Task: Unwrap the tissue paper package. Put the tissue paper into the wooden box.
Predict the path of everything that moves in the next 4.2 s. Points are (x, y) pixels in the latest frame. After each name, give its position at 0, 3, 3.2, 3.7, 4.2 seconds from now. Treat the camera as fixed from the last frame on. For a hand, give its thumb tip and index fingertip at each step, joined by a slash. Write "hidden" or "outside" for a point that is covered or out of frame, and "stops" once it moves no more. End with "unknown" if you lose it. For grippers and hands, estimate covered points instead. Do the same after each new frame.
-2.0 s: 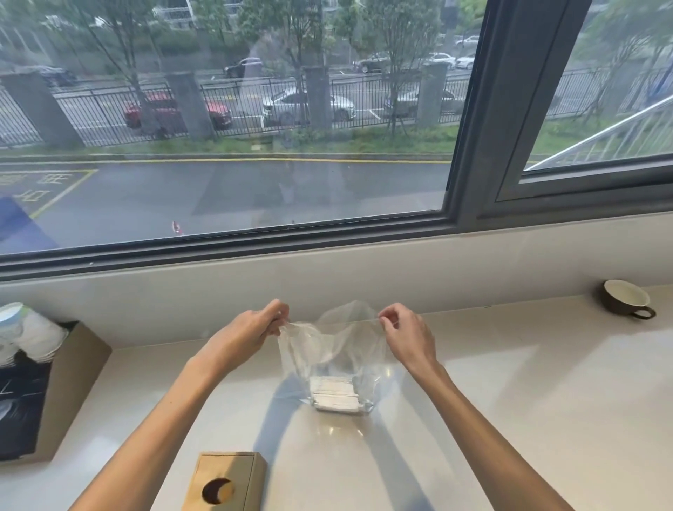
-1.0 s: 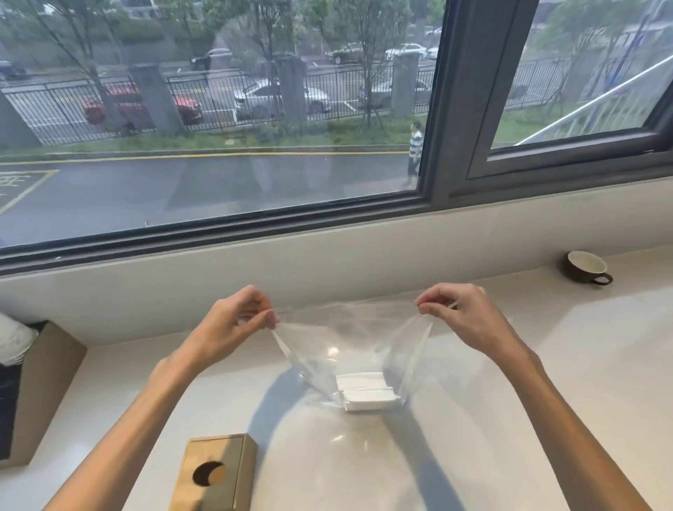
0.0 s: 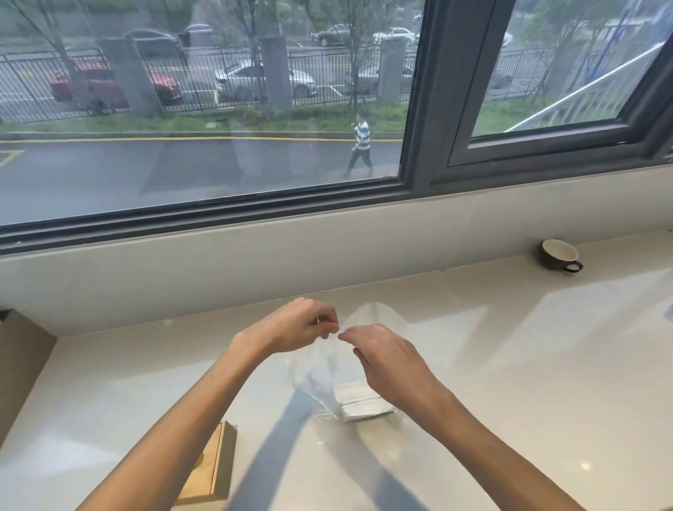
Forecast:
clear plastic bag: (339, 369) (389, 402) (399, 410) (306, 464) (151, 417)
white tissue stack: (361, 401) (353, 365) (355, 358) (293, 403) (268, 366)
left hand: (334, 324)/(332, 333) (316, 372)/(318, 374) (300, 369)/(305, 393) (216, 410)/(216, 424) outside
right hand: (366, 353)/(341, 339) (353, 356)/(348, 344) (357, 348)/(338, 358) (278, 396)/(270, 383) (241, 363)/(232, 364)

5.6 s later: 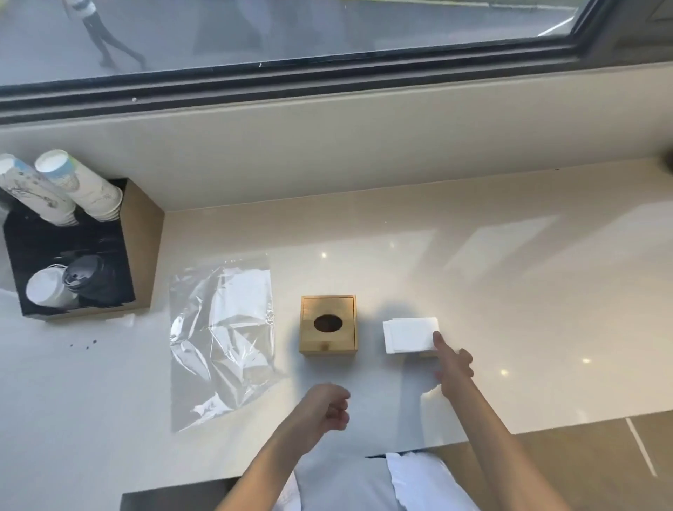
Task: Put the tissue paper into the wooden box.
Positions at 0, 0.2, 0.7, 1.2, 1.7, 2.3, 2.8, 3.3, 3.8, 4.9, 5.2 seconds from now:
white tissue stack: (410, 335) (414, 335) (412, 337) (412, 337) (412, 337) (412, 337) (406, 336) (437, 338) (436, 338) (433, 317) (434, 318)
left hand: (345, 399)/(345, 401) (398, 343)/(397, 332) (319, 311)/(310, 296) (303, 336)/(317, 325) (299, 335)/(313, 320) (333, 316)/(347, 301) (410, 340)/(399, 327) (429, 361)/(427, 326) (452, 363)/(419, 315) (427, 321)/(412, 317) (434, 317)/(415, 304)
right hand: (435, 336)/(455, 352) (452, 328)/(463, 332) (382, 304)/(388, 288) (337, 361)/(346, 341) (325, 263)/(335, 272) (389, 244)/(391, 249) (420, 338)/(422, 332) (467, 351)/(468, 314) (457, 351)/(465, 312) (461, 320)/(460, 319) (464, 319)/(464, 307)

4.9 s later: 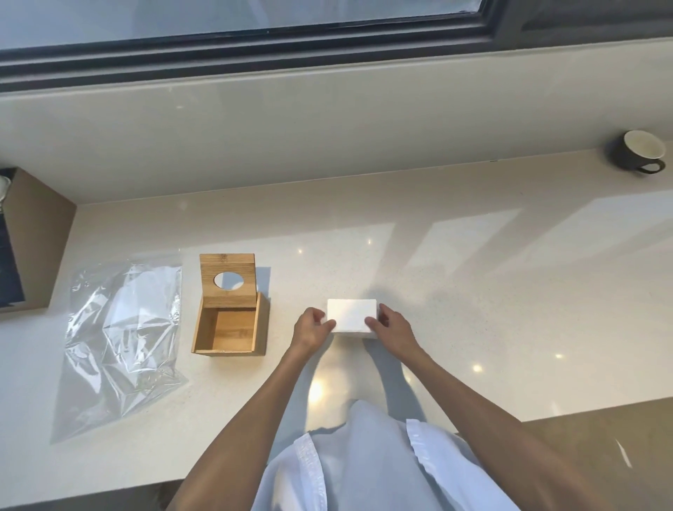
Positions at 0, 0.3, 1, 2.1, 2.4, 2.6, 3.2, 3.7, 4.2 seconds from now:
white tissue stack: (351, 316) (353, 317) (366, 376) (237, 309) (221, 321) (229, 328) (231, 338) stops
left hand: (333, 321)/(322, 316) (340, 317)/(326, 302) (343, 395)/(347, 369) (176, 355)/(180, 341) (187, 355)/(194, 342) (187, 354)/(196, 340) (195, 362)/(201, 348) (198, 361)/(199, 347) (203, 360)/(204, 350)
right hand: (368, 320)/(370, 317) (372, 318)/(377, 305) (388, 389)/(381, 365) (232, 309)/(226, 291) (221, 317)/(215, 305) (226, 320)/(224, 310) (228, 333)/(225, 320) (227, 330)/(228, 325) (234, 337)/(234, 328)

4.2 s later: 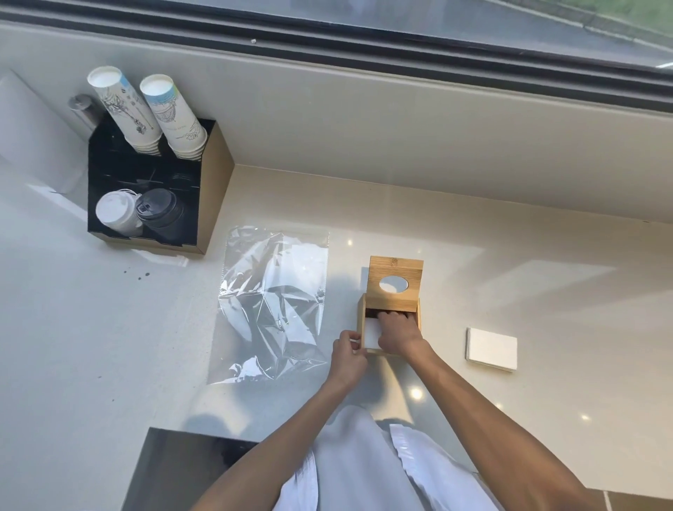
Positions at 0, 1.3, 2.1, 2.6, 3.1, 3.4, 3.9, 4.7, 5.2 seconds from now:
white tissue stack: (376, 334) (393, 335) (393, 335) (393, 335) (393, 335) (393, 335) (393, 335) hidden hidden
white tissue stack: (492, 349) (498, 351) (506, 351) (517, 361) (517, 369) (513, 375) (505, 347) (386, 329) (377, 332)
left hand: (360, 349)/(359, 338) (490, 350)/(473, 328) (489, 361)/(485, 334) (485, 369)/(494, 354) (493, 384)/(503, 359) (494, 387)/(497, 366) (445, 357)/(451, 338) (360, 348)/(366, 330) (360, 347)/(363, 327)
right hand: (388, 335)/(382, 324) (520, 367)/(518, 352) (517, 366)/(520, 337) (533, 376)/(521, 350) (527, 385)/(516, 353) (527, 389)/(517, 363) (519, 341)/(509, 330) (401, 320)/(380, 306) (392, 331)/(383, 325)

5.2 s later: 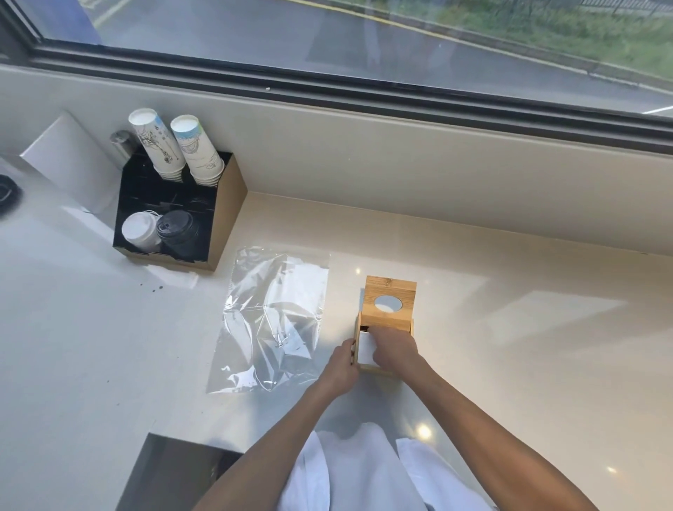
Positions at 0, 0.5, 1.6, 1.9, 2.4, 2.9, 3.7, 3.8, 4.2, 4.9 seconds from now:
wooden tissue box: (385, 332) (385, 333) (387, 338) (386, 339) (385, 341) (385, 342) (396, 313) (402, 290) (413, 255) (407, 258)
white tissue stack: (370, 349) (369, 351) (371, 354) (377, 355) (386, 357) (385, 359) (396, 325) (402, 302) (414, 264) (411, 254)
left hand: (353, 361)/(357, 343) (353, 364)/(357, 346) (358, 358)/(350, 351) (357, 363)/(349, 349) (360, 360)/(371, 335) (362, 356)/(366, 347) (372, 280)/(390, 301) (380, 259)/(396, 280) (401, 218)/(405, 241) (400, 270)/(399, 243)
right hand: (384, 348)/(376, 343) (379, 354)/(371, 342) (380, 357)/(367, 337) (396, 346)/(373, 329) (406, 365)/(402, 345) (405, 363)/(400, 355) (442, 289)/(420, 295) (447, 267)/(424, 277) (454, 230)/(431, 242) (418, 268)/(430, 247)

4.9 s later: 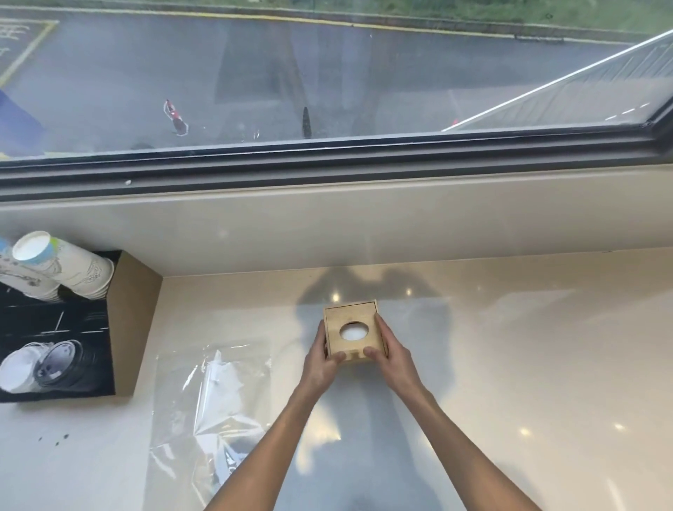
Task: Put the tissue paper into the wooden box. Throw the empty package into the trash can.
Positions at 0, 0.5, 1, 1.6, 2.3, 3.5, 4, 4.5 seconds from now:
clear plastic bag: (210, 421) (210, 421) (234, 427) (269, 470) outside outside outside outside
wooden tissue box: (353, 333) (352, 307) (352, 312) (352, 312) hidden hidden hidden hidden
white tissue stack: (354, 333) (353, 307) (350, 309) (350, 309) hidden hidden hidden hidden
left hand: (344, 358)/(338, 321) (343, 323)/(343, 297) (143, 461)/(132, 452) outside unknown
right hand: (365, 349)/(376, 316) (366, 320)/(370, 296) (294, 415)/(310, 432) outside unknown

